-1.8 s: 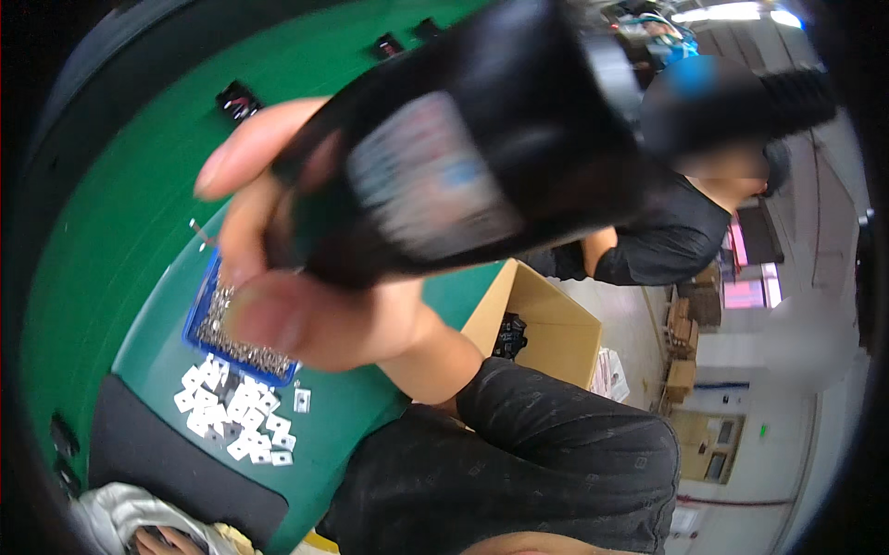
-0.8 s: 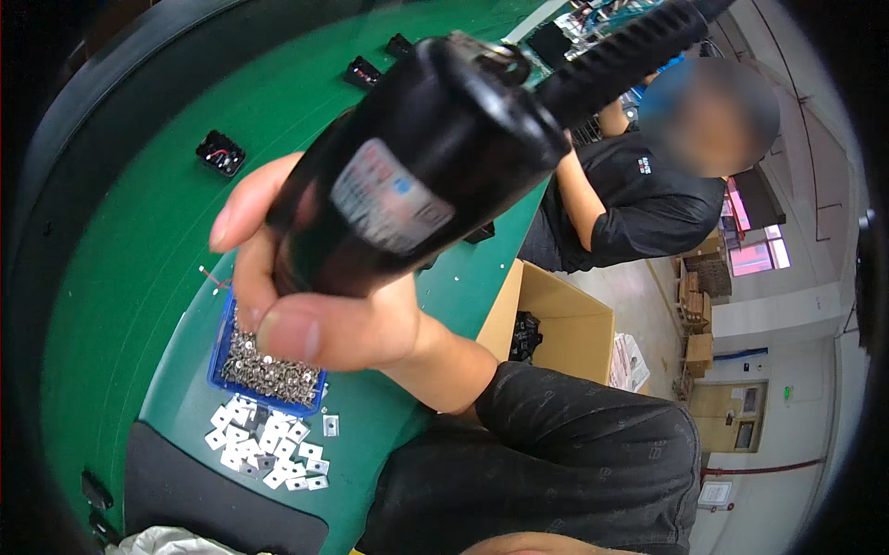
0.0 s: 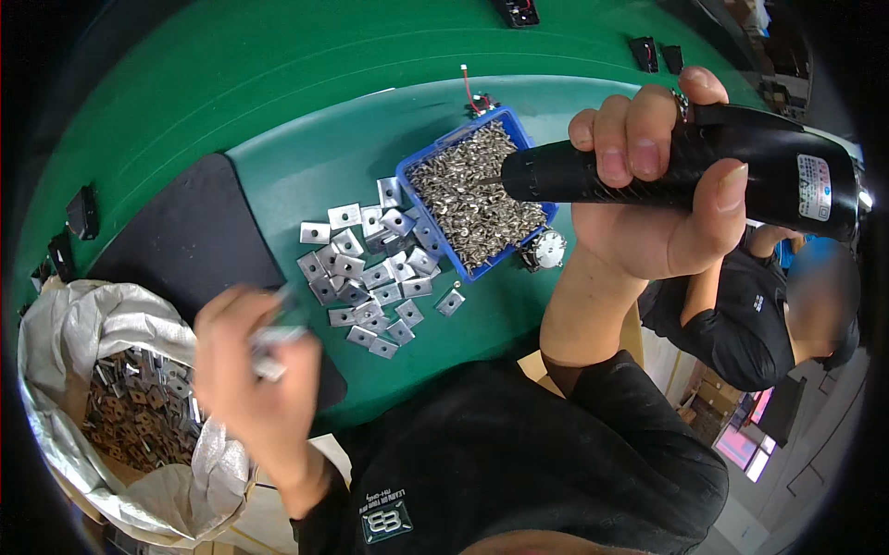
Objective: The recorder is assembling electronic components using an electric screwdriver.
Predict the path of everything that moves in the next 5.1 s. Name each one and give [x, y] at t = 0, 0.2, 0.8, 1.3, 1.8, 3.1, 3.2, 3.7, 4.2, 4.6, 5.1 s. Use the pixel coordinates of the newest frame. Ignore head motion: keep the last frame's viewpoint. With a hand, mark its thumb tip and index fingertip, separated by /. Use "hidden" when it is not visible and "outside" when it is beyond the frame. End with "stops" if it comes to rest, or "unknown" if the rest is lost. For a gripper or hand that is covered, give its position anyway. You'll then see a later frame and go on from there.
black electric screwdriver: [681, 169] [657, 151] [673, 153] [692, 203] [724, 251] [706, 238] [722, 241] [740, 228] [690, 193] [679, 177] [724, 213]
handful of metal plates: [275, 347] [328, 264] [348, 247] stops
square metal plate with hole: hidden hidden [289, 200] [289, 200] [289, 200] [289, 200] [286, 203] [273, 216] [274, 191] [263, 184] [263, 184]
black plastic housing with electronics: [82, 212] [82, 212] [82, 212] [82, 212] [82, 212] [82, 212] [82, 212] [82, 212] [82, 212] [82, 212] [64, 217]
small silver screw: hidden hidden hidden hidden [482, 215] [471, 221] [502, 211] hidden hidden hidden hidden
left hand: [275, 329]/[260, 303] [356, 272]/[353, 240] [277, 323]/[266, 300] [298, 283]/[290, 256] [477, 229]/[476, 202] [419, 232]/[426, 189] [327, 216]/[335, 173] [279, 227]/[265, 206] [287, 199]/[272, 187] [157, 114]/[118, 116] [114, 168]/[88, 194]
right hand: [752, 207]/[691, 54] [721, 172]/[649, 32] [777, 202]/[720, 54] [780, 257]/[749, 114] [806, 352]/[819, 201] [796, 360]/[813, 201] [797, 360]/[816, 205] [791, 325]/[796, 187] [770, 268]/[730, 136] [746, 232]/[683, 105] [772, 267]/[737, 141]

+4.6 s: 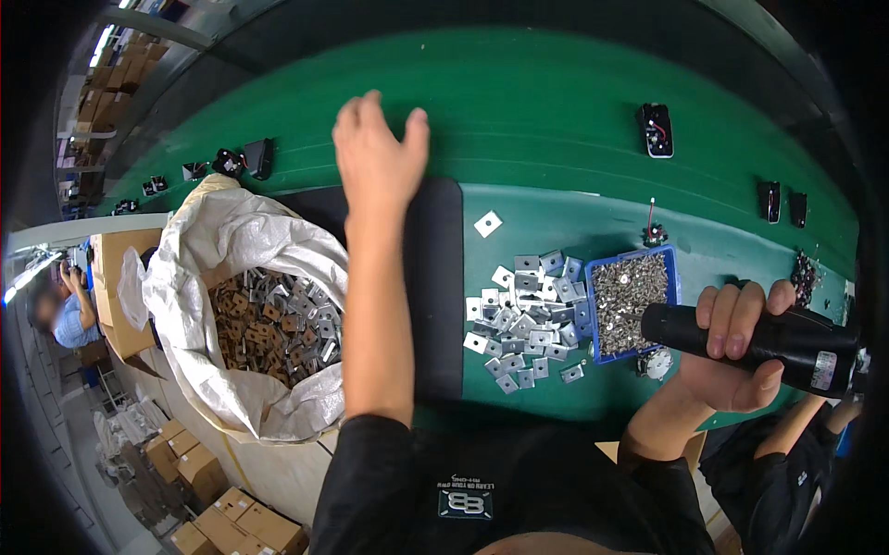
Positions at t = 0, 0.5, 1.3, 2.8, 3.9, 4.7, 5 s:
black electric screwdriver: [750, 341] [768, 373] [781, 407] [788, 379] [737, 359] [676, 209] [674, 208]
square metal plate with hole: [488, 223] [488, 223] [498, 217] [608, 110] [537, 172] [565, 204] [566, 205]
black plastic housing with electronics: [656, 130] [656, 130] [656, 130] [656, 130] [543, 187] [554, 207] [556, 208]
black plastic housing with electronics: [258, 158] [281, 138] [262, 149] stops
small silver screw: hidden hidden hidden hidden [602, 311] [547, 192] [547, 195]
left hand: [412, 116]/[373, 96] [338, 127]/[301, 131] [492, 228]/[475, 214] [605, 106]/[601, 85] [540, 206]/[543, 141] [561, 243]/[577, 175] [563, 242]/[578, 176]
right hand: [773, 388]/[774, 292] [784, 418]/[797, 326] [777, 481]/[816, 378] [780, 459]/[806, 349] [763, 428]/[784, 319] [699, 213]/[699, 133] [700, 214]/[697, 132]

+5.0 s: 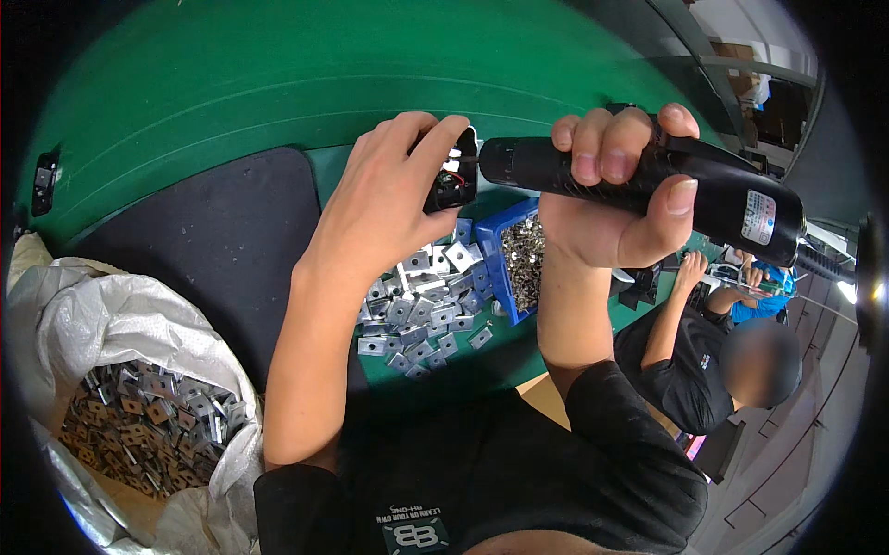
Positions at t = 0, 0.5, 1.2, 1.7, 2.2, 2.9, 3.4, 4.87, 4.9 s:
black electric screwdriver: [642, 180] [631, 195] [685, 291] [730, 331] [734, 300] [745, 319] [757, 318] [693, 326] [690, 324]
square metal plate with hole: [453, 160] [451, 159] [403, 55] [416, 60] stops
square metal plate with hole: hidden hidden [462, 256] [459, 249] [474, 222] [642, 118] [600, 104] [425, 191] [425, 191]
black plastic housing with electronics: [453, 169] [449, 170] [411, 65] stops
left hand: [446, 202]/[465, 122] [450, 200]/[460, 122] [389, 89]/[409, 10] [420, 237]/[414, 219] [429, 214]/[427, 201] [623, 111]/[617, 98] [586, 100]/[578, 89] [482, 274]/[476, 249] [479, 272]/[474, 249]
right hand: [687, 198]/[670, 101] [607, 207]/[635, 147] [684, 298]/[703, 226] [754, 357]/[769, 264] [741, 315]/[745, 237] [757, 381]/[775, 308] [768, 379]/[779, 301] [743, 393]/[765, 292] [743, 393]/[765, 290]

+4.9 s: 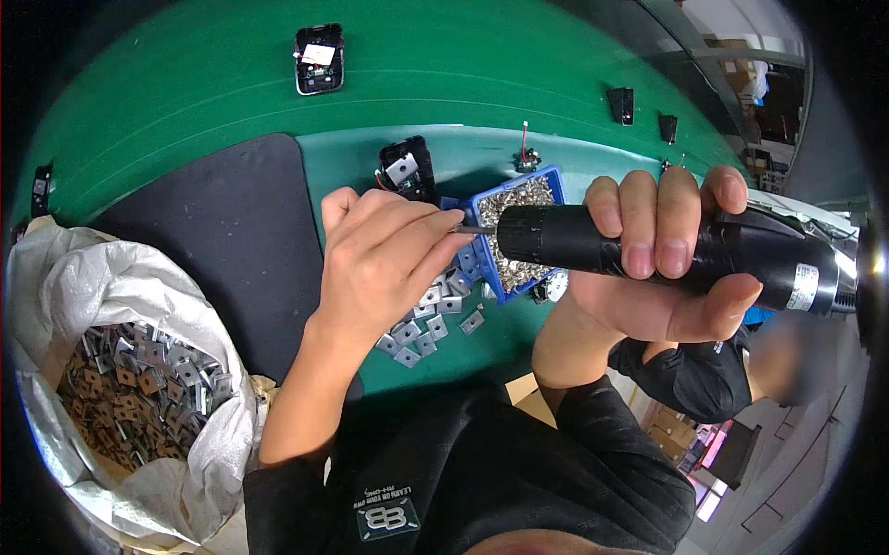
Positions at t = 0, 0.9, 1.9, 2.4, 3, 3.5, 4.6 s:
black electric screwdriver: [667, 250] [660, 271] [606, 198] [577, 168] [573, 168] [569, 169] [560, 188]
small silver screw: [454, 230] [453, 248] [408, 173] [387, 160] [387, 158] [387, 156] hidden
left hand: [457, 242]/[448, 218] [458, 262]/[453, 231] [406, 227]/[397, 129] [411, 219]/[401, 136] [414, 220]/[404, 136] stops
right hand: [748, 329]/[741, 193] [738, 380]/[760, 291] [669, 288]/[643, 132] [614, 222]/[598, 97] unknown

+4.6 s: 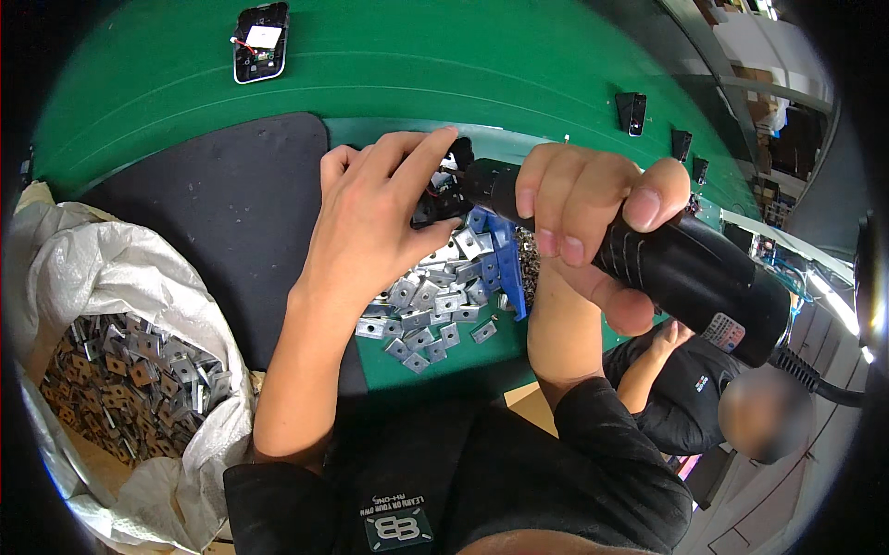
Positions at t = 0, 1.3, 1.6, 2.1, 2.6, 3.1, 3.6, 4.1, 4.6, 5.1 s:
black electric screwdriver: [632, 243] [575, 160] [562, 151] [559, 198] [604, 241] [603, 243] [611, 245] [605, 261] [605, 261] [585, 287]
black plastic housing with electronics: [444, 183] [443, 184] [434, 177] [412, 192] [454, 202] [457, 187] [450, 187] [450, 189] [454, 190] [446, 193]
left hand: [441, 222]/[453, 138] [442, 205]/[436, 121] [427, 197]/[423, 127] [424, 203]/[420, 139] [455, 225]/[460, 126] [451, 217]/[451, 125] [445, 218]/[444, 132] [444, 220]/[446, 136] [443, 224]/[455, 135] [443, 216]/[461, 139]
right hand: [625, 359]/[640, 219] [548, 147]/[560, 83] [489, 149]/[534, 87] [492, 203]/[527, 136] [543, 256]/[574, 178] [539, 254]/[586, 192] [536, 254]/[585, 190] [531, 283]/[582, 193] [531, 264]/[598, 187] [484, 305]/[548, 232]

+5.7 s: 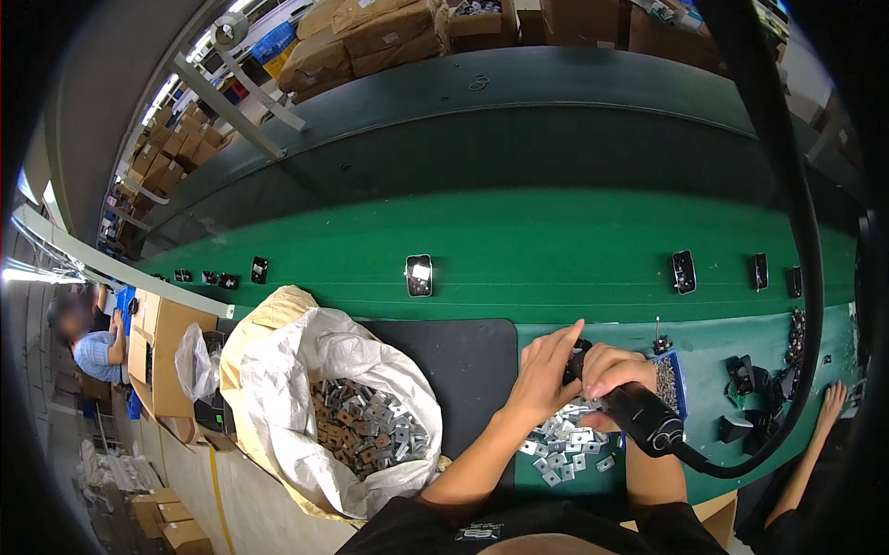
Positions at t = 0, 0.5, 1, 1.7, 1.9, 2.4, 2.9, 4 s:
black electric screwdriver: [629, 407] [622, 406] [630, 398] [658, 375] [657, 372] [653, 370] [646, 357] [630, 388]
left hand: [582, 380]/[581, 323] [580, 375]/[576, 321] [581, 386]/[585, 342] [583, 380]/[589, 344] [584, 377]/[590, 342] [585, 375]/[590, 340] [588, 375]/[588, 335] [578, 378]/[582, 342]
right hand: [576, 427]/[596, 392] [567, 415]/[588, 392] [577, 404]/[594, 381] [605, 386]/[635, 337] [606, 378]/[635, 332] [599, 375]/[629, 333] [593, 359]/[622, 326] [583, 395]/[593, 348]

